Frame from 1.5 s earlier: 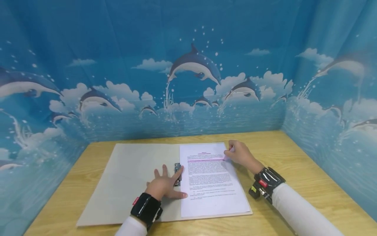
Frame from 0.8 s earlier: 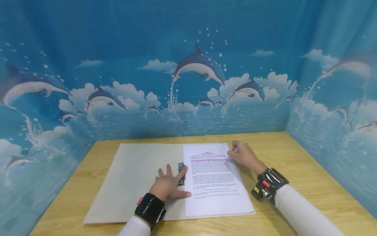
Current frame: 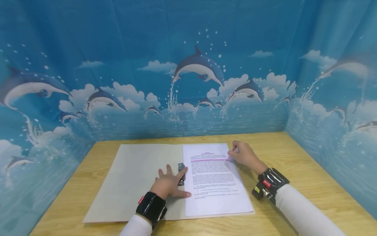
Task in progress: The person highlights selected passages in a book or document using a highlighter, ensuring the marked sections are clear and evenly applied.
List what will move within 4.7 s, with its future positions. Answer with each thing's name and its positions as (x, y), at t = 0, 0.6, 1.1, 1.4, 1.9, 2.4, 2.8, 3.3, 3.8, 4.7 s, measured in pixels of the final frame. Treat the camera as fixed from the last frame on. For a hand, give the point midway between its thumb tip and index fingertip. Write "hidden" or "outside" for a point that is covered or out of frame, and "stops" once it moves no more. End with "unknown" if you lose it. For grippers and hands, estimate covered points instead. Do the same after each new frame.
pink highlighter: (233, 153) (205, 154) (198, 155) (198, 155) (198, 156) (199, 156) (201, 155) (205, 156) (209, 155) (215, 155)
right hand: (231, 152) (201, 154) (195, 154) (195, 155) (196, 156) (197, 155) (200, 155) (204, 155) (208, 154) (213, 154)

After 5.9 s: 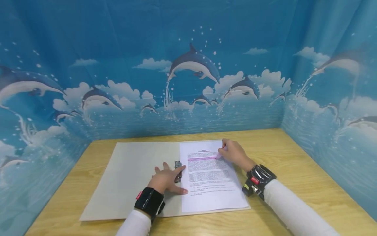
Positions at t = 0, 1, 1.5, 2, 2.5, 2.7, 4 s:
pink highlighter: (223, 151) (229, 151) (213, 149) (193, 153) (191, 153) (191, 154) (203, 152)
right hand: (221, 151) (227, 150) (211, 148) (191, 153) (189, 154) (190, 153) (202, 152)

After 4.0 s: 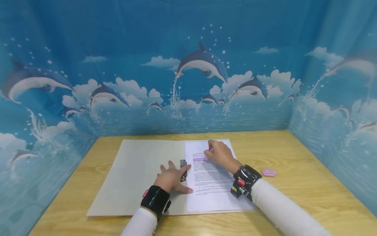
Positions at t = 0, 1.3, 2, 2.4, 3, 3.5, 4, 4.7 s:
pink highlighter: (209, 152) (226, 152) (234, 152) (235, 152) (218, 150) (200, 154) stops
right hand: (207, 152) (223, 152) (231, 151) (233, 151) (216, 149) (197, 156) stops

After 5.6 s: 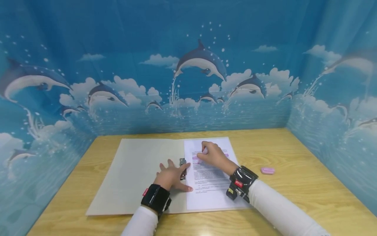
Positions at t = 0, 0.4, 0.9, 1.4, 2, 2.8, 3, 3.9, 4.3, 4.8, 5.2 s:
pink highlighter: (203, 154) (206, 154) (211, 154) (215, 154) (220, 153) (226, 154) (229, 153) (235, 152) (233, 153) (232, 149) (207, 153)
right hand: (200, 154) (203, 154) (208, 154) (213, 154) (218, 153) (223, 153) (226, 154) (232, 153) (230, 153) (227, 150) (204, 154)

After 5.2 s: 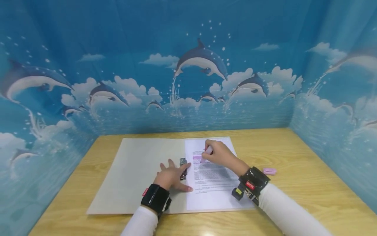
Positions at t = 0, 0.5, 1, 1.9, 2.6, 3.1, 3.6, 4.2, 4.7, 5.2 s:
pink highlighter: (207, 153) (197, 155) (197, 155) (200, 155) (205, 155) (208, 155) (213, 154) (219, 154) (225, 155) (231, 153)
right hand: (204, 154) (194, 155) (194, 156) (197, 156) (202, 156) (206, 155) (210, 155) (217, 155) (222, 155) (227, 155)

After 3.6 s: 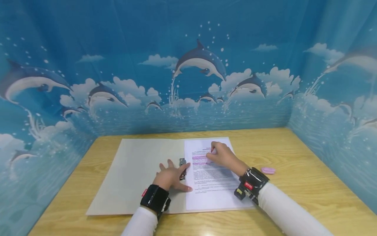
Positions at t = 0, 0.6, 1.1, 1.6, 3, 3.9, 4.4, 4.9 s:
pink highlighter: (212, 154) (218, 154) (224, 155) (230, 153) (224, 151) (197, 157) (198, 157) (201, 157)
right hand: (209, 155) (216, 155) (221, 155) (226, 155) (221, 151) (194, 157) (194, 158) (198, 157)

